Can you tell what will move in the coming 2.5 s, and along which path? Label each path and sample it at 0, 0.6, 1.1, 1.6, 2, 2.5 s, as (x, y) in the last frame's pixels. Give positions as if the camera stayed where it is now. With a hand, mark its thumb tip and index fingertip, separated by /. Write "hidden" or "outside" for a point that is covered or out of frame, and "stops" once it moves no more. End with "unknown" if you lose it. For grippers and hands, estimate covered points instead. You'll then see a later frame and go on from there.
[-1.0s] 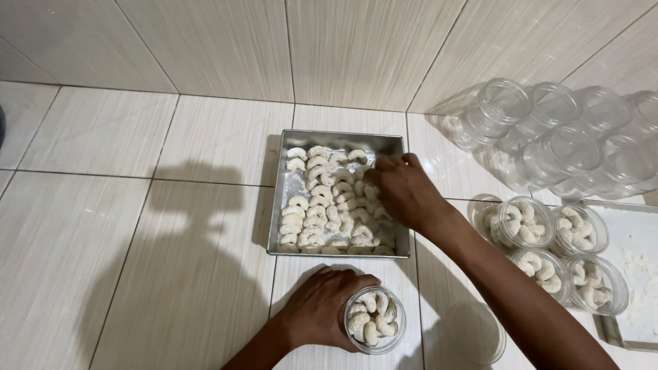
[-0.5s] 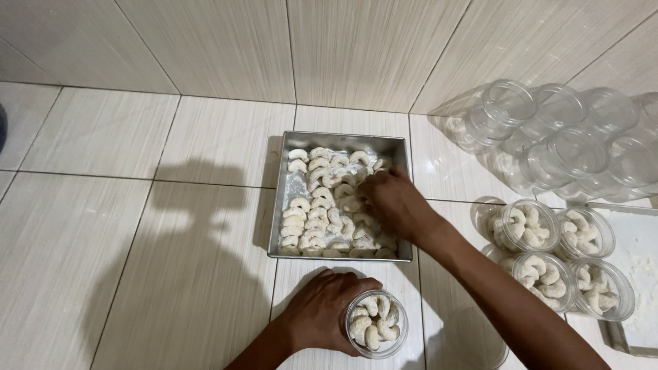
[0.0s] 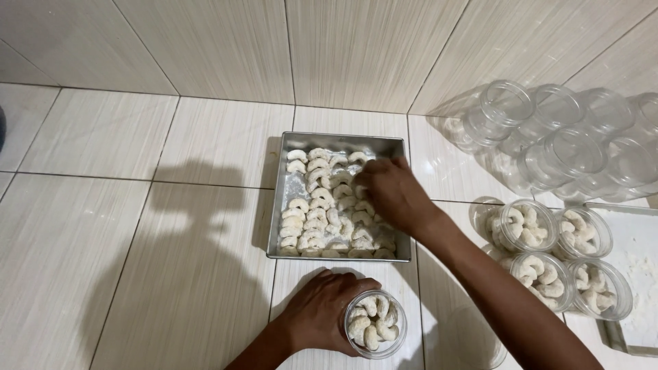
powdered crescent cookie: hidden hidden hidden hidden (352, 180) (384, 300)
right hand: (365, 193)/(358, 192) (346, 175)/(342, 172) (347, 174)/(345, 160) (344, 172)/(332, 159) (356, 184)/(355, 181) (384, 312)/(391, 295)

